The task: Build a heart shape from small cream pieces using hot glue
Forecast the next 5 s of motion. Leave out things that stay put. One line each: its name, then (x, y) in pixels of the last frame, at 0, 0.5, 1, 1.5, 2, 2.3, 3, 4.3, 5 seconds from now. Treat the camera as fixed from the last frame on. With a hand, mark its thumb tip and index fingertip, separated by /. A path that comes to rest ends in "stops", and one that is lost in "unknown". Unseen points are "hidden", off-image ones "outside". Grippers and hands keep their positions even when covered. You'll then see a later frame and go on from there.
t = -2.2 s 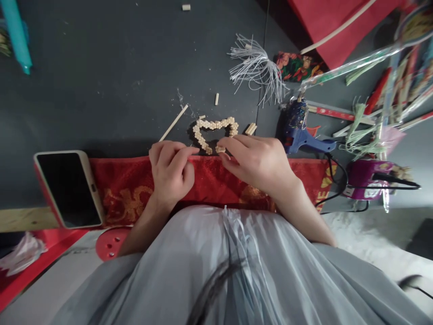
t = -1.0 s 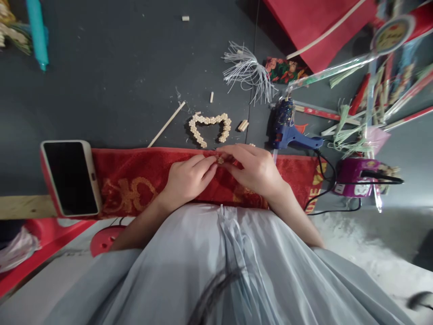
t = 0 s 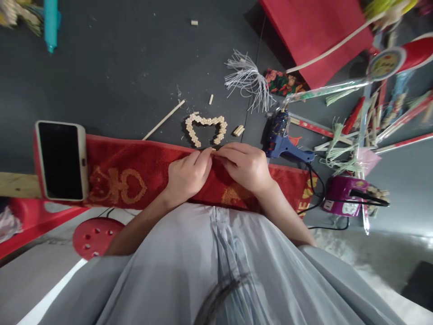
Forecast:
right hand: (222, 154)/(212, 156) (225, 155)/(215, 157) (226, 155)/(215, 156) (230, 153)/(219, 155) (228, 153)/(218, 155) (227, 153)/(218, 155) (227, 142)/(217, 141) (232, 152)/(223, 152) (229, 151)/(219, 148)

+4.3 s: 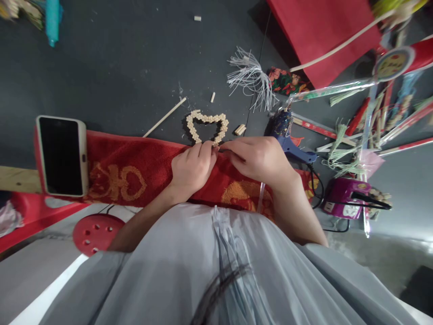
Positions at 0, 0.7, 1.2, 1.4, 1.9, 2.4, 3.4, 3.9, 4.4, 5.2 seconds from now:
left hand: (214, 151)/(210, 149) (212, 147)/(207, 149) (214, 147)/(207, 149) (212, 148)/(206, 150) (208, 152)/(202, 155) (191, 162)/(191, 168) (186, 161)/(193, 155) (187, 162)/(193, 155) (187, 162)/(193, 155) (189, 164)/(198, 151)
right hand: (232, 151)/(224, 151) (230, 150)/(219, 146) (234, 150)/(221, 146) (229, 151)/(216, 145) stops

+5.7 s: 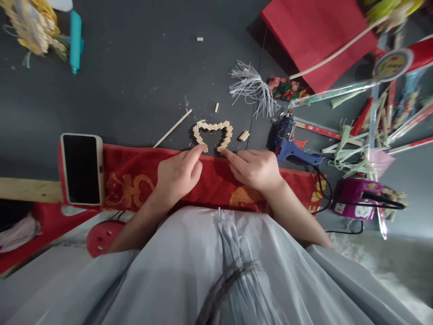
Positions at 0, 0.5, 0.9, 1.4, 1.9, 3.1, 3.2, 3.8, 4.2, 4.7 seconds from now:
left hand: (193, 161)/(203, 148) (198, 145)/(208, 136) (205, 154)/(215, 152) (201, 143)/(212, 136) (216, 154)/(213, 154) (219, 152)/(212, 150) (218, 153)/(212, 151) (223, 152)/(220, 144) (312, 78)/(307, 89) (304, 98)/(305, 93)
right hand: (231, 158)/(220, 151) (231, 157)/(220, 150) (230, 156)/(222, 151) (230, 157)/(220, 150) (228, 156)/(221, 153) (292, 158)/(301, 139) (291, 157)/(297, 140) (295, 162)/(299, 141) (298, 160)/(304, 142) (301, 156)/(305, 142)

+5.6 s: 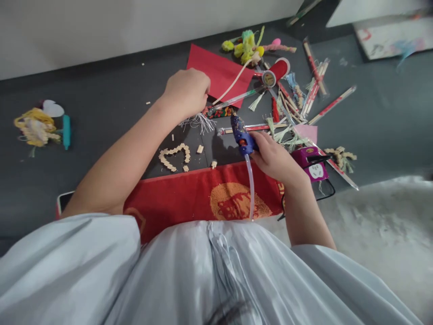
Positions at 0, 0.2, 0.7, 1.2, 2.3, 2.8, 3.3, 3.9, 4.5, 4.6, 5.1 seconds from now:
blue hot glue gun: (243, 137) (236, 143) (236, 141) (220, 174) (210, 183) stops
left hand: (203, 96)/(208, 99) (184, 117)/(187, 119) (178, 174)/(182, 171) (175, 171)/(181, 168) stops
right hand: (250, 151)/(244, 135) (241, 158)/(236, 145) (235, 157)/(237, 151) (221, 185)/(221, 175) (211, 190)/(220, 181) (212, 189)/(222, 183) (211, 190)/(221, 183) (214, 189)/(220, 181) (211, 189)/(221, 182) (212, 189)/(222, 182) (214, 191)/(219, 182)

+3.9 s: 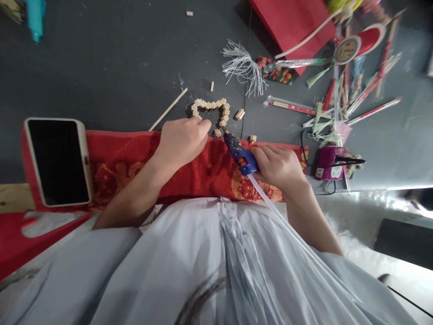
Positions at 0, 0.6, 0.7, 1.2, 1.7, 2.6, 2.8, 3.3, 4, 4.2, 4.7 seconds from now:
blue hot glue gun: (242, 156) (239, 155) (239, 155) (244, 157) (287, 116) (287, 112) stops
left hand: (200, 131)/(205, 129) (201, 131)/(205, 130) (201, 131)/(205, 130) (201, 132)/(205, 131) (210, 137)/(211, 133) (218, 135)/(209, 135) stops
right hand: (244, 163)/(249, 156) (241, 162)/(248, 157) (240, 162)/(248, 157) (246, 165)/(250, 156) (286, 129)/(298, 113) (231, 123)/(218, 117) (229, 121)/(219, 120) stops

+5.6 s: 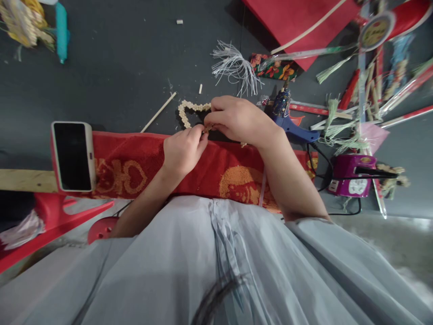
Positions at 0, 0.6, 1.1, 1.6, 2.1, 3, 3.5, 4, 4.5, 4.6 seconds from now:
left hand: (203, 135)/(199, 133) (203, 135)/(199, 133) (203, 135)/(199, 130) (202, 135)/(199, 132) (203, 134)/(200, 132) (206, 137)/(205, 134) (205, 135)/(205, 134) (195, 124)/(191, 132) (197, 130)/(201, 130) (197, 129)/(200, 131)

